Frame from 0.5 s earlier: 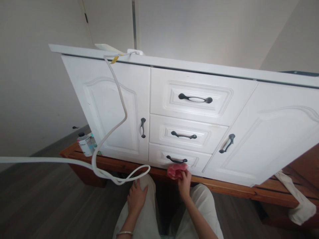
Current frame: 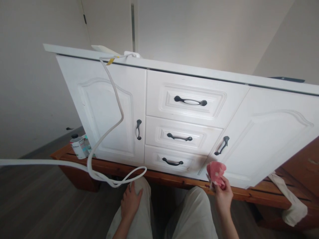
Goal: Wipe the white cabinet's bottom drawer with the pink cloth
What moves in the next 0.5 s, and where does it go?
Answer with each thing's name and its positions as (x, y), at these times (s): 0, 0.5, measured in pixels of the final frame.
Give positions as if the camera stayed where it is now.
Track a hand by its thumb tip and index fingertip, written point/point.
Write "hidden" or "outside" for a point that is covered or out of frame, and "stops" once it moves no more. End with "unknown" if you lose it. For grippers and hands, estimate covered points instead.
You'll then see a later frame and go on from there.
pink cloth: (216, 173) (203, 210)
right hand: (213, 181)/(217, 177) (206, 216)/(206, 213)

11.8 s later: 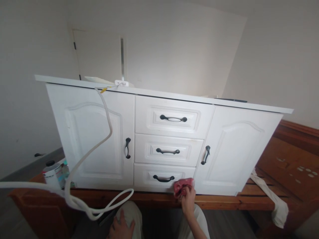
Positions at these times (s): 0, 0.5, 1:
pink cloth: (183, 187) (198, 221) (192, 222)
right hand: (182, 193)/(181, 190) (199, 225)/(198, 211) (200, 226)/(199, 224)

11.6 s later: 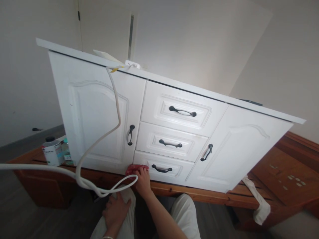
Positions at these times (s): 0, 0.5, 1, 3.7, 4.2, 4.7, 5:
pink cloth: (136, 170) (191, 167) (179, 211) (144, 174) (159, 172) (172, 169) (171, 200)
left hand: (126, 197)/(117, 194) (126, 197)/(117, 191) (127, 197)/(116, 193) (114, 215)/(107, 208) (113, 213)/(112, 202) stops
right hand: (136, 182)/(132, 175) (192, 175)/(192, 167) (182, 210)/(180, 210) (146, 181)/(141, 175) unknown

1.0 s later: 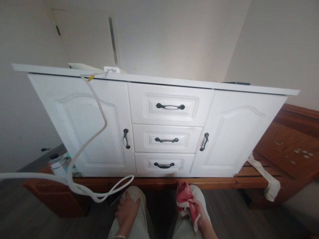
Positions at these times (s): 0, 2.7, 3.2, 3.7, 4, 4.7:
pink cloth: (187, 201) (148, 173) (162, 168) (175, 164) (177, 193) (151, 194)
left hand: (136, 197)/(126, 194) (127, 214)/(120, 209) (125, 213)/(123, 203) stops
right hand: (190, 200)/(188, 200) (150, 179)/(146, 174) unknown

